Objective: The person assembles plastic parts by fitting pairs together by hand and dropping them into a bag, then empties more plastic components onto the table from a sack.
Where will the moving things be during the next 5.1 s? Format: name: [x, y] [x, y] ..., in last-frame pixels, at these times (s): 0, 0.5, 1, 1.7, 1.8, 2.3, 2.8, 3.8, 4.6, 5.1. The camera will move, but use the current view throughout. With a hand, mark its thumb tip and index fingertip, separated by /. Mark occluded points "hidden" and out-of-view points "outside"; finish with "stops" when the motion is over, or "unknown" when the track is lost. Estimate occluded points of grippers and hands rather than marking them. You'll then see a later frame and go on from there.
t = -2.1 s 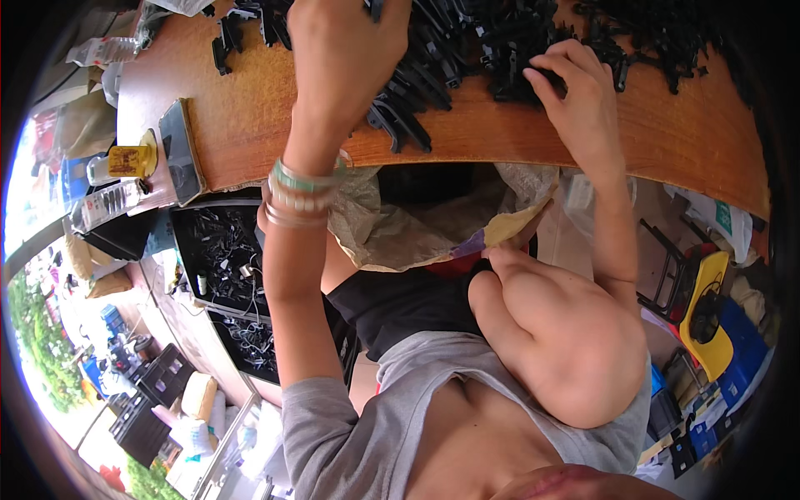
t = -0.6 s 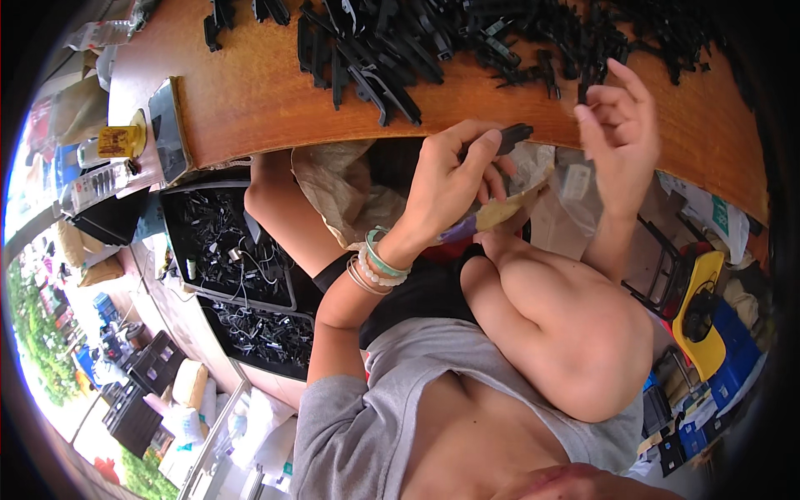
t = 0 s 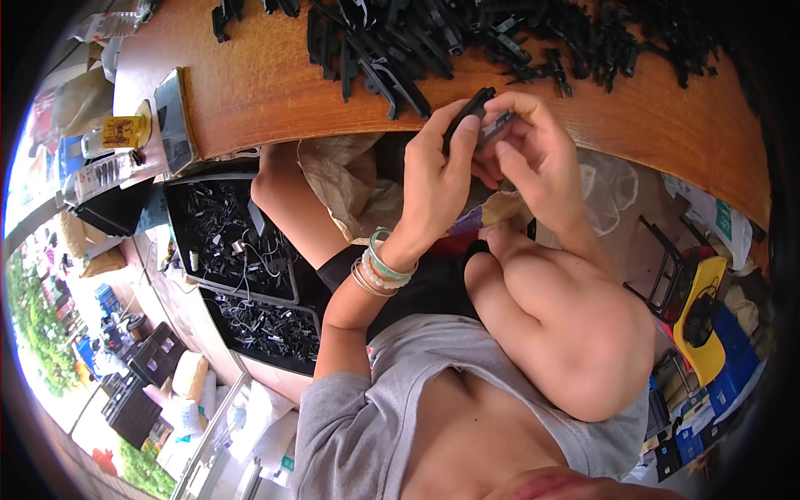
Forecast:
long black plastic housing: [470, 112] [492, 138] [493, 151] hidden hidden hidden hidden hidden hidden hidden
small black plastic insert: [495, 126] [521, 149] [517, 155] hidden hidden hidden hidden hidden hidden hidden
long black plastic housing: [380, 87] [380, 87] [380, 87] [384, 89] [392, 91] [449, 101] [489, 141] hidden hidden hidden
small black plastic insert: hidden hidden hidden [530, 70] [533, 72] [503, 131] [514, 156] hidden hidden hidden
long black plastic housing: hidden hidden hidden hidden hidden [369, 74] [369, 74] [379, 83] [463, 137] [474, 152]
small black plastic insert: hidden hidden hidden hidden hidden [559, 73] [559, 73] [588, 91] [490, 156] [506, 160]
left hand: [473, 120]/[480, 110] [499, 165]/[494, 128] [488, 171]/[490, 136] [392, 103]/[409, 80] [390, 97]/[411, 73] [440, 108]/[448, 97] [484, 167]/[481, 123] [413, 96]/[400, 84] [457, 166]/[459, 128] [474, 178]/[471, 135]
right hand: [500, 141]/[489, 118] [509, 159]/[508, 134] [500, 159]/[508, 131] [519, 74]/[525, 61] [515, 69]/[521, 59] [526, 133]/[526, 119] [505, 138]/[513, 111] [570, 82]/[578, 77] [488, 155]/[486, 143] [490, 160]/[490, 127]

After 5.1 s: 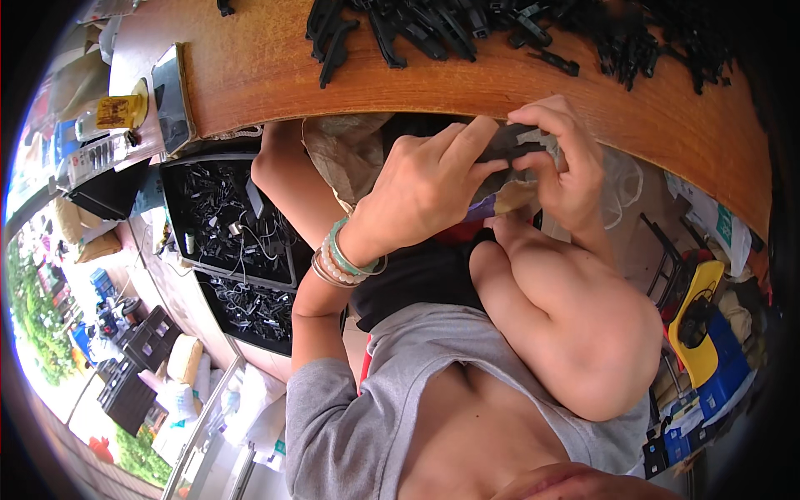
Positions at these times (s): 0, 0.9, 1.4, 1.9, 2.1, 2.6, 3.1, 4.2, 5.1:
long black plastic housing: [385, 41] [372, 50] [495, 91] [504, 128] [507, 135] hidden hidden hidden hidden
small black plastic insert: [555, 61] [556, 83] [523, 110] [531, 140] hidden hidden hidden hidden hidden
long black plastic housing: hidden hidden hidden hidden hidden hidden [437, 59] [508, 114] [489, 142]
small black plastic insert: hidden hidden hidden hidden hidden hidden [571, 56] [535, 131] hidden
left hand: [491, 166]/[492, 120] [381, 61]/[366, 61] [473, 120]/[472, 98] [491, 152]/[492, 114] [497, 150]/[498, 115] [423, 60]/[419, 39] [417, 66]/[421, 53] [494, 142]/[494, 104] [497, 162]/[486, 126]
right hand: [508, 148]/[514, 113] [547, 79]/[553, 66] [518, 121]/[520, 101] [513, 144]/[520, 109] [521, 142]/[524, 113] [535, 69]/[537, 54] [563, 65]/[575, 43] [521, 124]/[532, 98] [505, 147]/[505, 123]

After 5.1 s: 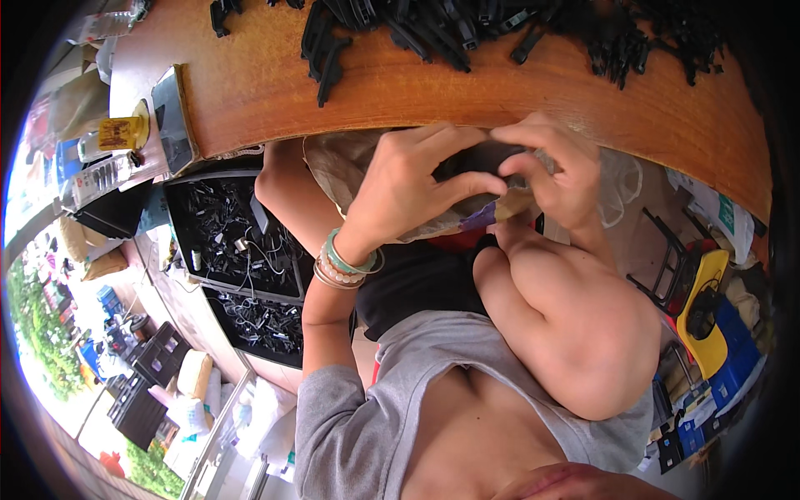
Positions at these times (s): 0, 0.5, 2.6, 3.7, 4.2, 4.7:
small black plastic insert: [526, 44] [514, 56] hidden hidden hidden hidden
long black plastic housing: hidden hidden [419, 54] [510, 116] [515, 139] hidden
small black plastic insert: hidden hidden [575, 56] [540, 129] [542, 139] hidden
left hand: [493, 172]/[481, 137] [427, 66]/[448, 44] [390, 69]/[407, 39] [503, 148]/[499, 105] [501, 157]/[506, 121] [523, 6]/outside
right hand: [501, 157]/[499, 133] [538, 61]/[530, 44] [562, 45]/[572, 36] [526, 131]/[533, 106] [517, 146]/[529, 114] [551, 47]/[543, 30]

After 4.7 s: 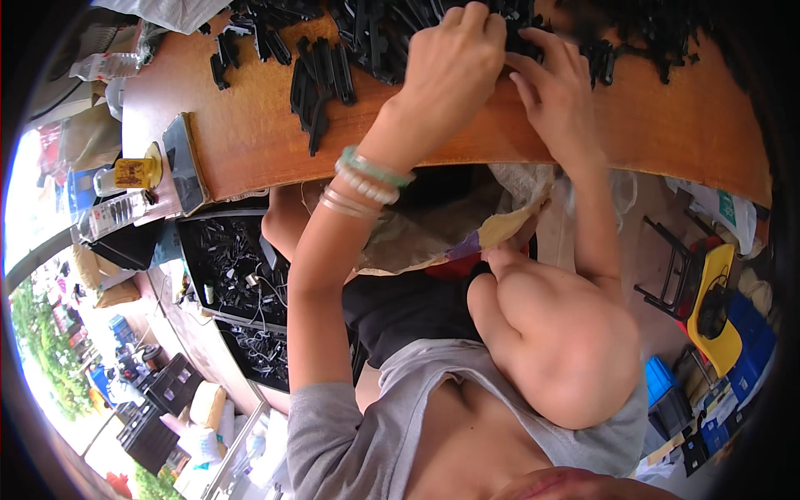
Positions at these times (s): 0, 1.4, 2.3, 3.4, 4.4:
long black plastic housing: hidden [491, 138] [482, 166] hidden hidden
left hand: [485, 41]/[490, 25] [485, 171]/[477, 130] [481, 185]/[472, 151] [424, 70]/[404, 30] [458, 140]/[465, 128]
right hand: [518, 75]/[507, 60] [500, 164]/[500, 146] [499, 167]/[493, 143] [495, 105]/[483, 85] [494, 163]/[488, 150]

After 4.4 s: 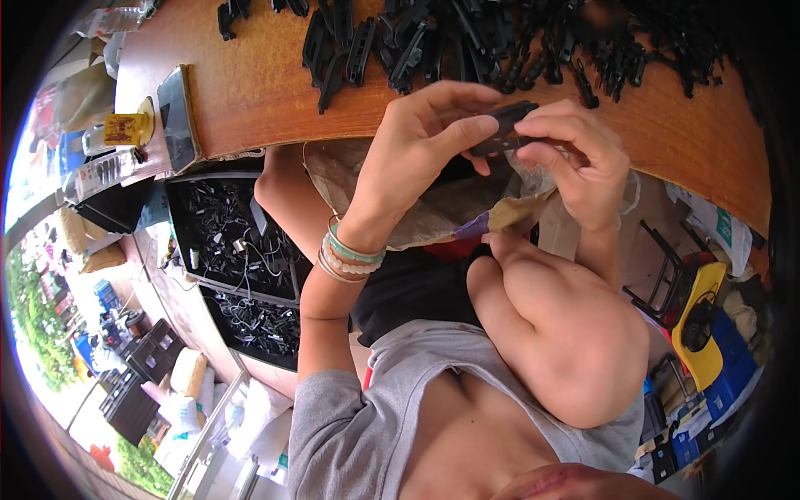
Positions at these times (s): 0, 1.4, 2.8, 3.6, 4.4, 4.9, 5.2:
long black plastic housing: [408, 57] [409, 49] [514, 124] [509, 138] hidden hidden hidden
small black plastic insert: hidden [553, 58] [535, 141] [534, 140] hidden hidden hidden
long black plastic housing: hidden hidden hidden hidden hidden [456, 70] [504, 105]
small black plastic insert: hidden hidden hidden hidden hidden [567, 87] [521, 129]
left hand: [486, 114]/[494, 103] [416, 59]/[396, 49] [499, 149]/[506, 106] [496, 154]/[500, 124] [416, 16]/[403, 5] [447, 73]/[446, 77] [487, 106]/[495, 99]
right hand: [520, 143]/[517, 129] [546, 75]/[541, 66] [531, 125]/[539, 95] [526, 144]/[519, 115] [555, 70]/[561, 59] [562, 87]/[572, 63] [532, 135]/[529, 113]

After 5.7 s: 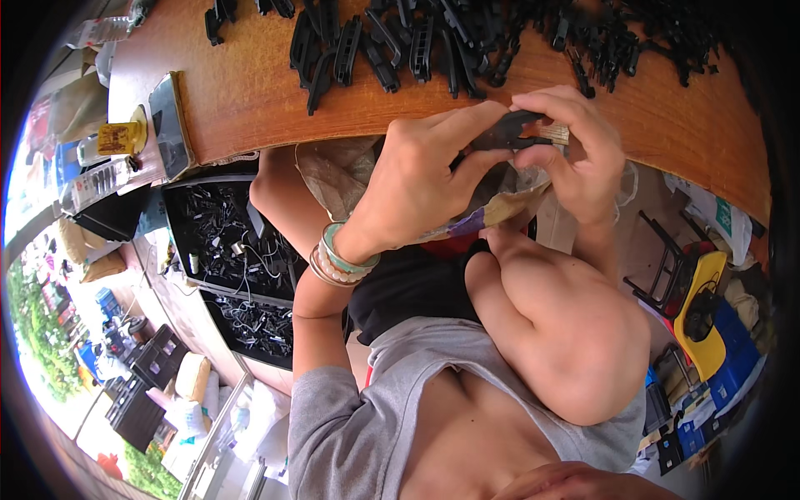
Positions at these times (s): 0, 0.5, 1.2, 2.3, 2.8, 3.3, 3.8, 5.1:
long black plastic housing: [421, 47] [421, 47] hidden [503, 136] hidden hidden hidden hidden
small black plastic insert: hidden hidden [565, 97] [531, 138] hidden hidden hidden hidden
long black plastic housing: hidden hidden hidden hidden hidden [478, 66] [466, 92] [516, 133]
small black plastic insert: hidden hidden hidden hidden hidden hidden [574, 83] [544, 134]
left hand: [499, 151]/[505, 112] [472, 166]/[472, 133] [434, 70]/[425, 72] [497, 154]/[502, 116] [430, 82]/[452, 61] [453, 94]/[464, 80] [450, 75]/[457, 73] [507, 154]/[510, 116]
right hand: [510, 145]/[519, 102] [517, 150]/[520, 117] [562, 102]/[558, 75] [508, 145]/[518, 114] [583, 45]/[573, 25] [541, 67]/[531, 48] [561, 95]/[573, 79] [527, 139]/[522, 107]

